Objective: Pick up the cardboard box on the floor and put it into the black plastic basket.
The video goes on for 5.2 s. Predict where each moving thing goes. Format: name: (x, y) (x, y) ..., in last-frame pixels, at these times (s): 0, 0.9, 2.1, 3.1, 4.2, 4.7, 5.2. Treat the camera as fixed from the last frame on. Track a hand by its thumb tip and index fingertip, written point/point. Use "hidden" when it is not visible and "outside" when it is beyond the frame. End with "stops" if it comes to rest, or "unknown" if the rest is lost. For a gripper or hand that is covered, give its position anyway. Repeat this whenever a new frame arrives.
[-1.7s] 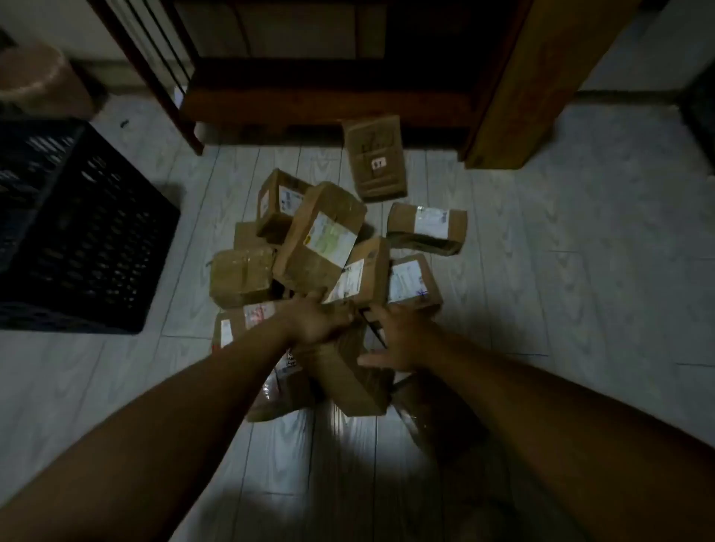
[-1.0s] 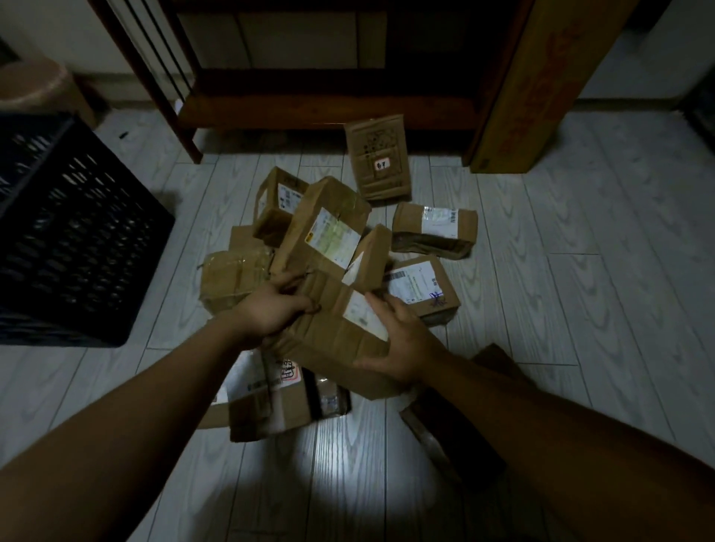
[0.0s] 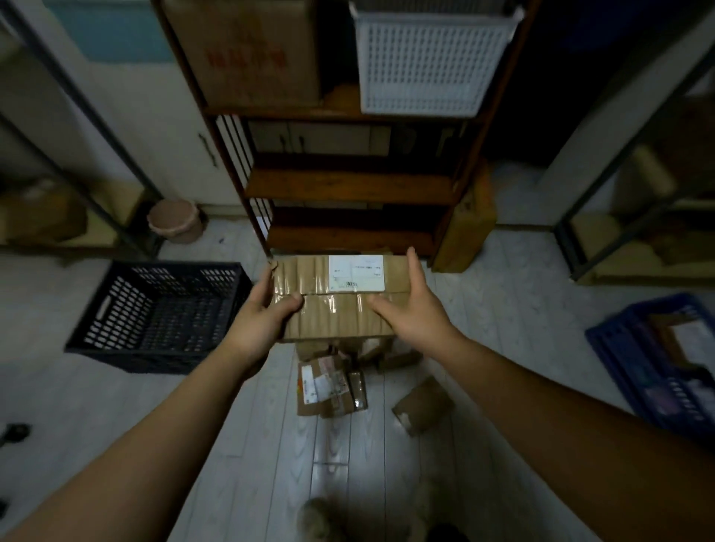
taped cardboard box with small white label: (338, 296) outside outside (115, 280) (168, 304) stops

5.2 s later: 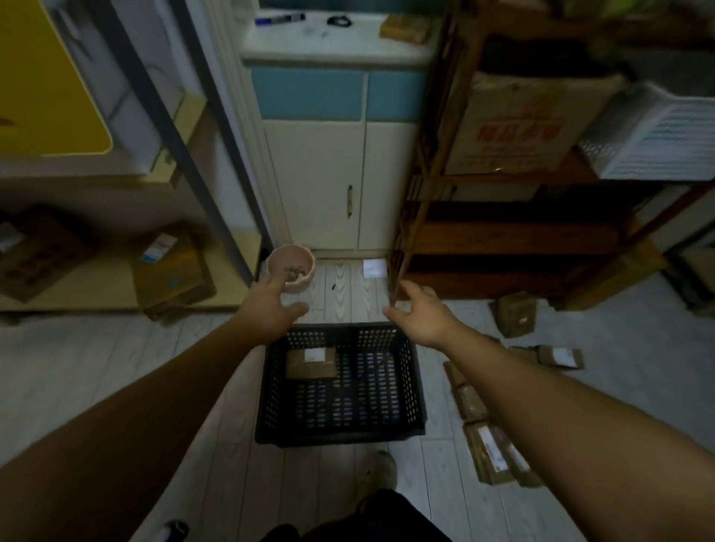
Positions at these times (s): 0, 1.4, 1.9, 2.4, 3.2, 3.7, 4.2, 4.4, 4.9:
square cardboard box with printed Chinese characters: (595, 460) (595, 460) (595, 460) (595, 460) (591, 453) (589, 414) (628, 392) (678, 385) outside
left hand: (313, 303)/(286, 271) outside outside outside (626, 463)/(589, 445) (629, 436)/(610, 423) (669, 424)/(653, 411) outside outside
right hand: (383, 304)/(400, 277) outside outside outside (640, 459)/(635, 431) (643, 433)/(641, 416) (707, 416)/(696, 410) outside outside

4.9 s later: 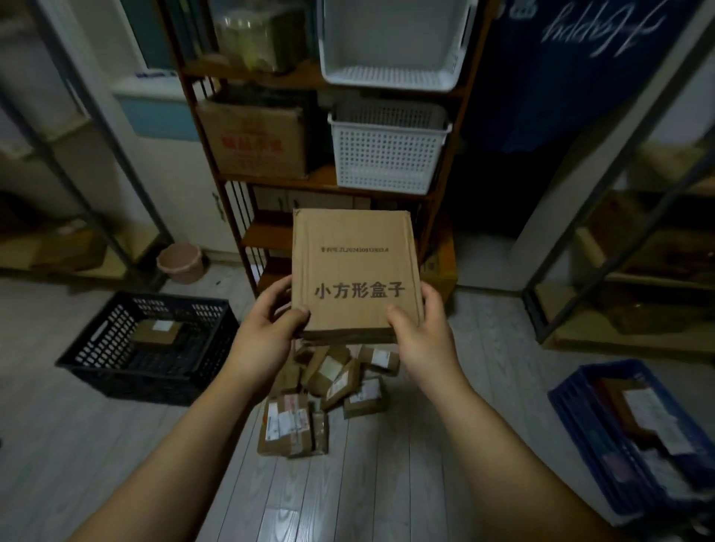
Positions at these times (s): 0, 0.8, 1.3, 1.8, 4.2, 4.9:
square cardboard box with printed Chinese characters: (354, 272) (173, 215) outside outside (128, 360) (129, 357)
left hand: (304, 302)/(298, 269) (106, 263)/(83, 214) outside outside (120, 364)/(129, 354) outside/(5, 259)
right hand: (389, 305)/(405, 276) (223, 252)/(245, 214) outside/(36, 185) (11, 179)/(48, 153) (132, 370)/(141, 360) (25, 266)/(54, 260)

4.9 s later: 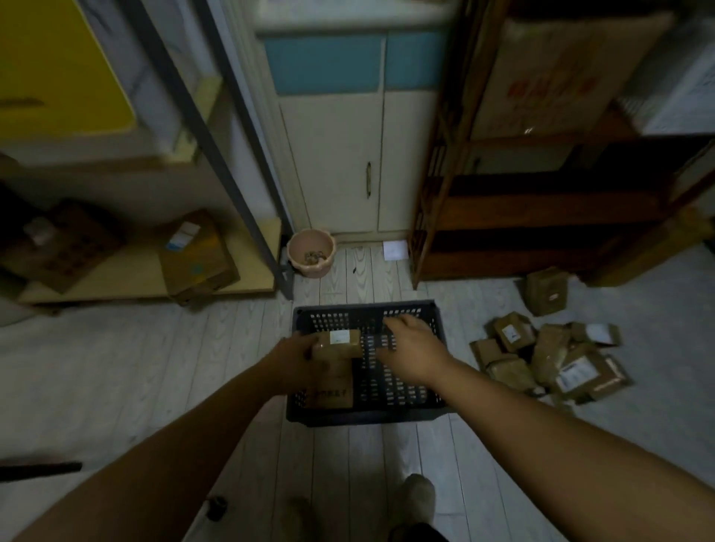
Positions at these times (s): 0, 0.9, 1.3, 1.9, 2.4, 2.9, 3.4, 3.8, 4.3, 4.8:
flat cardboard box with shipping label and black handwriting: (579, 372) (579, 372) (579, 372) (579, 372) (579, 372) (579, 372) (582, 364) (607, 358) (617, 344) outside
left hand: (329, 358)/(329, 337) outside outside outside outside (644, 374)/(615, 357) (611, 391)/(600, 377) (615, 369)/(606, 371) (624, 363)/(600, 342) outside
right hand: (376, 347)/(382, 322) outside outside outside outside (659, 364)/(646, 350) (605, 372)/(598, 356) (644, 349)/(634, 336) (665, 349)/(658, 335) outside

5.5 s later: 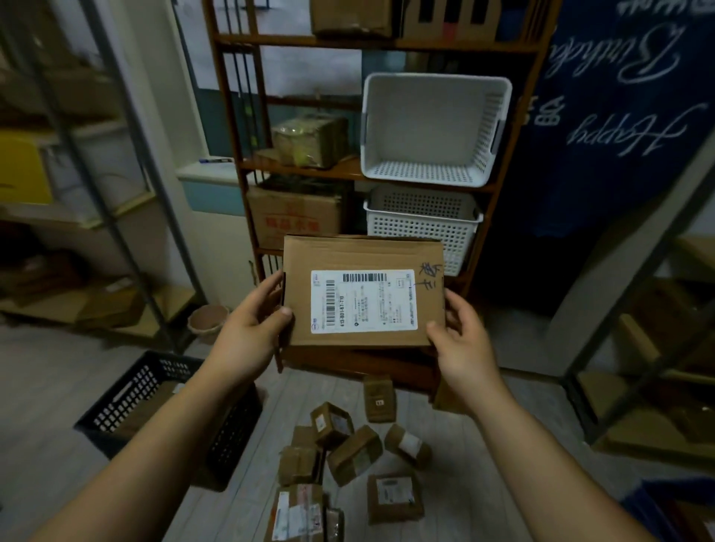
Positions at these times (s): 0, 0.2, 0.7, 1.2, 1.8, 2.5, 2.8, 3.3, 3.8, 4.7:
flat cardboard box with shipping label and black handwriting: (363, 292) (304, 275) (137, 288) (137, 276) (128, 297) (207, 392) (219, 398) (227, 410) (208, 406) (213, 410)
left hand: (288, 304)/(278, 262) (212, 287)/(207, 248) (23, 300)/(27, 265) (65, 271)/(68, 253) (77, 286)/(95, 267) (176, 395)/(184, 380) (189, 405)/(197, 388) (196, 416)/(205, 399) (174, 397)/(183, 381) (33, 307)/(66, 284)
right hand: (429, 318)/(444, 284) (362, 303)/(379, 269) (164, 307)/(189, 278) (148, 280)/(168, 261) (112, 299)/(135, 285) (200, 401)/(213, 385) (213, 408)/(224, 395) (224, 415)/(236, 403) (198, 398)/(218, 396) (62, 328)/(112, 311)

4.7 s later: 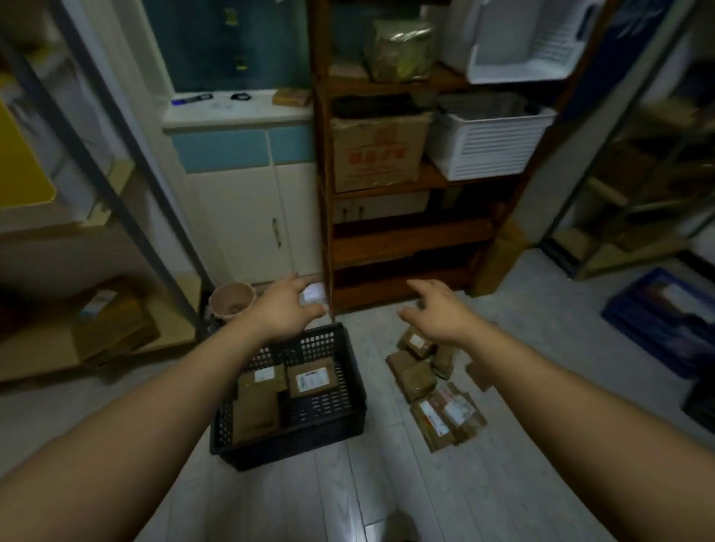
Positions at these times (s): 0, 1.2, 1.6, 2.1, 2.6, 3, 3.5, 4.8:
small cardboard box with shipping label and blue mark: (480, 374) (480, 374) (480, 374) (480, 374) (482, 366) (487, 347) (540, 263) (444, 271)
left hand: (329, 302)/(312, 270) (605, 262)/(578, 243) (574, 257)/(545, 246) (531, 323)/(518, 316) (495, 364)/(479, 363) (498, 352)/(479, 345) (567, 259)/(539, 247) (502, 293)/(445, 264)
right hand: (395, 305)/(407, 274) outside/(712, 263) (644, 257)/(633, 246) (558, 305)/(547, 295) (504, 358)/(501, 346) (515, 340)/(511, 333) (588, 249)/(577, 242) (528, 258)/(512, 203)

